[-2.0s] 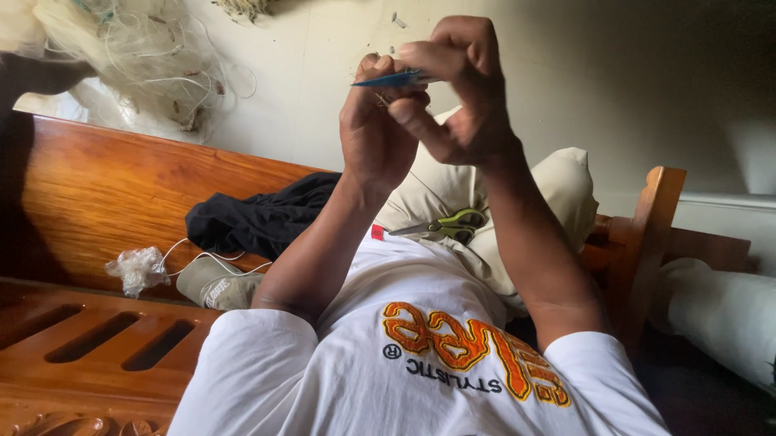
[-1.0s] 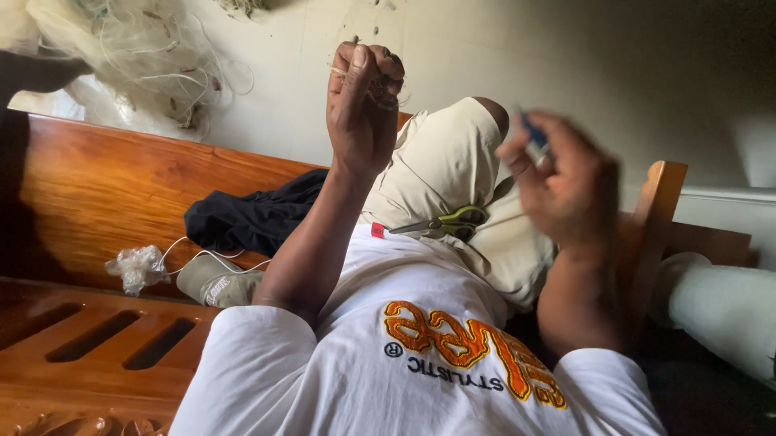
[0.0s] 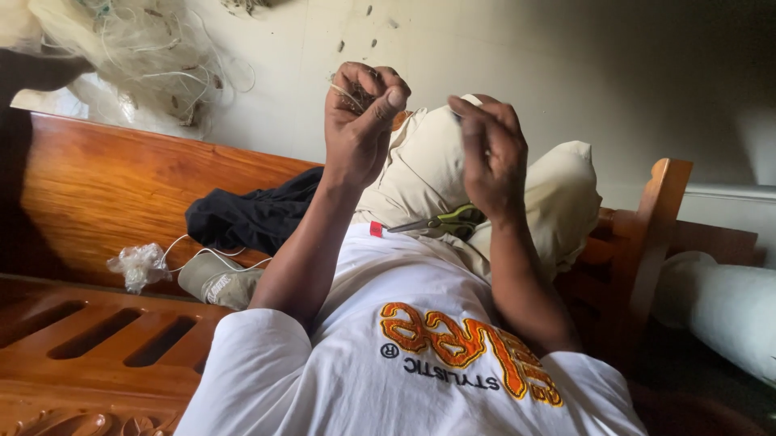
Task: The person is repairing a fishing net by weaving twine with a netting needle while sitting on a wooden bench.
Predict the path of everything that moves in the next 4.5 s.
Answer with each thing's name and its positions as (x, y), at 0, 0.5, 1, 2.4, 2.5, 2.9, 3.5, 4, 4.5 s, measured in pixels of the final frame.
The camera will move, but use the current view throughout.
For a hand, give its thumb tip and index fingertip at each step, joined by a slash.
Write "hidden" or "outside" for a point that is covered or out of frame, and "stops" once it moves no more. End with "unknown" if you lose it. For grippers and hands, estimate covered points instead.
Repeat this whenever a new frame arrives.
blue netting needle: (461, 119) (427, 79) (672, 237) (445, 186) (441, 190) (581, 198) (479, 147) (503, 149) (544, 155)
fine fishing net with sinkers: (359, 97) (370, 108) (364, 88) (370, 108) (372, 108) (358, 109) (342, 109) (340, 113) (345, 114)
left hand: (401, 97)/(371, 96) (419, 111)/(393, 108) (403, 93)/(375, 90) (401, 115)/(383, 111) (404, 114)/(382, 114) (394, 107)/(369, 110) (383, 108)/(357, 108) (381, 112)/(356, 113) (384, 114)/(361, 117)
right hand: (475, 120)/(455, 100) (433, 85)/(450, 60) (687, 253)/(658, 230) (446, 179)/(435, 171) (439, 180)/(430, 172) (543, 198)/(529, 181) (459, 148)/(462, 165) (478, 150)/(470, 172) (508, 152)/(507, 174)

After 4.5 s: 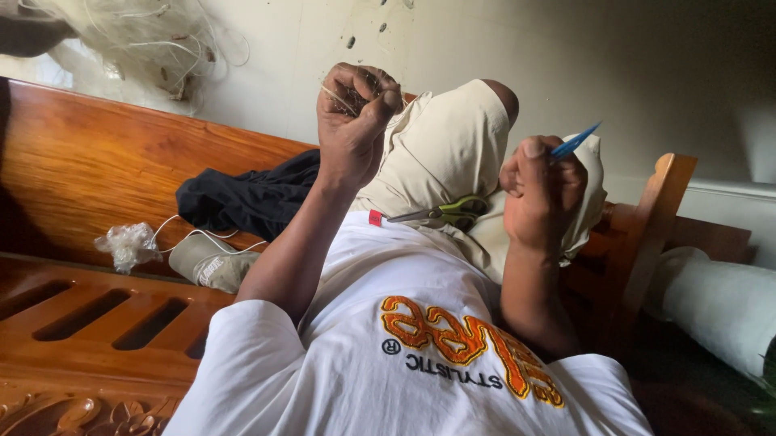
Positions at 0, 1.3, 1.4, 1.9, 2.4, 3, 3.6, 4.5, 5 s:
blue netting needle: (563, 149) (443, 175) (442, 176) (503, 152) (515, 209) (375, 207) (464, 52) (447, 93) (554, 22)
fine fishing net with sinkers: (352, 97) (358, 94) (358, 95) (352, 99) (349, 103) (377, 103) (386, 85) (390, 89) (365, 82)
left hand: (394, 98)/(368, 100) (399, 99)/(372, 99) (399, 100)/(372, 100) (394, 101)/(368, 103) (404, 99)/(371, 101) (435, 73)/(411, 95) (405, 71)/(383, 71) (429, 96)/(407, 89) (406, 73)/(378, 78)
right hand: (524, 145)/(520, 168) (423, 176)/(425, 194) (420, 178)/(427, 199) (476, 150)/(482, 183) (486, 201)/(476, 197) (362, 181)/(380, 186) (472, 39)/(467, 25) (441, 89)/(437, 74) (542, 45)/(553, 23)

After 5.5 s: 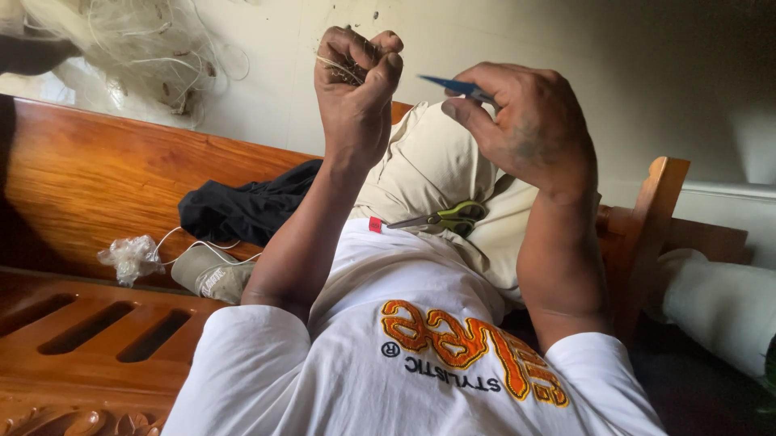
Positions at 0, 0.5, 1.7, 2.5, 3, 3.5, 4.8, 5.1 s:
blue netting needle: (470, 91) (547, 82) (489, 176) (484, 166) (464, 144) (458, 105) (667, 308) (549, 193)
fine fishing net with sinkers: (349, 70) (347, 64) (370, 78) (366, 51) (358, 48) (372, 77) (364, 67) (360, 62)
left hand: (396, 57)/(364, 69) (393, 55)/(360, 66) (410, 80)/(378, 76) (407, 34)/(407, 27) (389, 30)/(375, 22) (418, 83)/(399, 72) (416, 72)/(393, 63) (423, 83)/(385, 55)
right hand: (449, 102)/(453, 92) (502, 80)/(496, 94) (466, 169)/(462, 189) (458, 158)/(461, 179) (441, 140)/(441, 158) (476, 114)/(460, 102) (617, 307)/(642, 275) (494, 246)/(436, 231)

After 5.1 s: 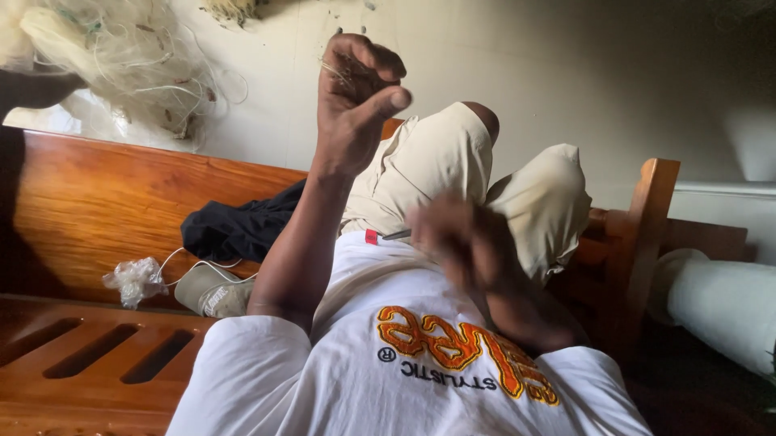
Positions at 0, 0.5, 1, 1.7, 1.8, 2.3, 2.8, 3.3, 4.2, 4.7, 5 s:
blue netting needle: (529, 191) (410, 85) (466, 140) (490, 111) (478, 122) (465, 161) (453, 177) (471, 168) (487, 157) (489, 167) (440, 211)
fine fishing net with sinkers: (349, 78) (354, 82) (361, 95) (330, 99) (329, 100) (339, 98) (345, 102) (348, 112) (334, 110) (328, 106) (337, 95)
left hand: (409, 95)/(372, 70) (388, 86)/(368, 73) (402, 102)/(382, 93) (372, 100)/(351, 91) (371, 99)/(350, 91) (384, 102)/(362, 92) (390, 104)/(368, 96) (389, 116)/(370, 110) (382, 112)/(359, 107) (378, 101)/(348, 96) (407, 110)/(362, 80)
right hand: (479, 243)/(426, 233) (424, 86)/(414, 78) (464, 146)/(455, 135) (466, 114)/(474, 103) (462, 119)/(472, 128) (446, 162)/(447, 180) (435, 178)/(443, 202) (454, 173)/(457, 194) (468, 156)/(472, 182) (465, 164)/(484, 192) (433, 251)/(436, 210)

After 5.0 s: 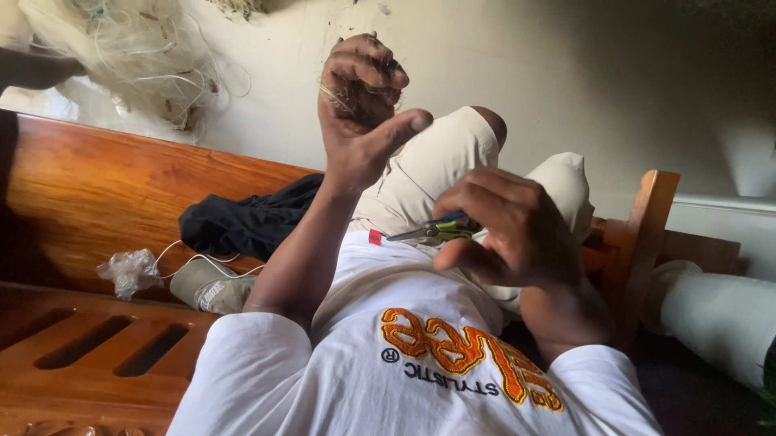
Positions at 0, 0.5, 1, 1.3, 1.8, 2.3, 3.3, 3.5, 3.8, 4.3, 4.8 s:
blue netting needle: (451, 218) (436, 72) (433, 62) (404, 72) (663, 43) (497, 53) (493, 47) (491, 45) (493, 44) (538, 58) (521, 138)
fine fishing net with sinkers: (352, 97) (354, 76) (362, 91) (381, 104) (383, 102) (354, 87) (346, 93) (343, 94) (340, 94) (342, 94) (346, 83)
left hand: (421, 114)/(377, 83) (364, 50)/(358, 61) (366, 66)/(361, 70) (391, 78)/(385, 82) (389, 90)/(391, 89) (392, 81)/(371, 80) (391, 85)/(365, 90) (391, 87)/(363, 94) (388, 87)/(363, 97) (386, 92)/(367, 92) (393, 85)/(373, 83)
right hand: (446, 258)/(446, 216) (445, 54)/(439, 44) (416, 46)/(422, 54) (415, 68)/(412, 41) (592, 65)/(593, 41) (464, 60)/(476, 34) (471, 44)/(484, 61) (467, 41)/(481, 58) (468, 39)/(479, 53) (505, 43)/(508, 63) (500, 124)/(497, 133)

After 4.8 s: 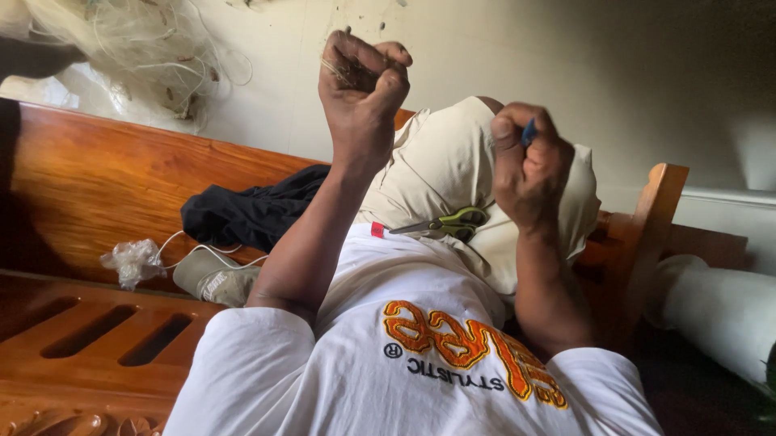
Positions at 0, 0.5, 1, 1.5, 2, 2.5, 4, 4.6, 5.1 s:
blue netting needle: (529, 132) (517, 154) (485, 181) (433, 219) (470, 58) (458, 54) hidden (499, 24) (537, 144)
fine fishing net with sinkers: (348, 73) (355, 78) (364, 69) (380, 119) (366, 80) (371, 76) (358, 56) stops
left hand: (397, 76)/(376, 74) (403, 78)/(364, 77) (427, 70)/(368, 77) (449, 91)/(424, 101) (406, 71)/(366, 92) (424, 67)/(373, 84) (406, 44)/(364, 57) (398, 56)/(364, 75) (399, 66)/(360, 78)
right hand: (507, 117)/(504, 126) (485, 147)/(486, 151) (460, 177)/(459, 173) (425, 200)/(421, 187) (481, 48)/(469, 28) (462, 42)/(466, 51) outside (477, 26)/(484, 30) (500, 131)/(502, 133)

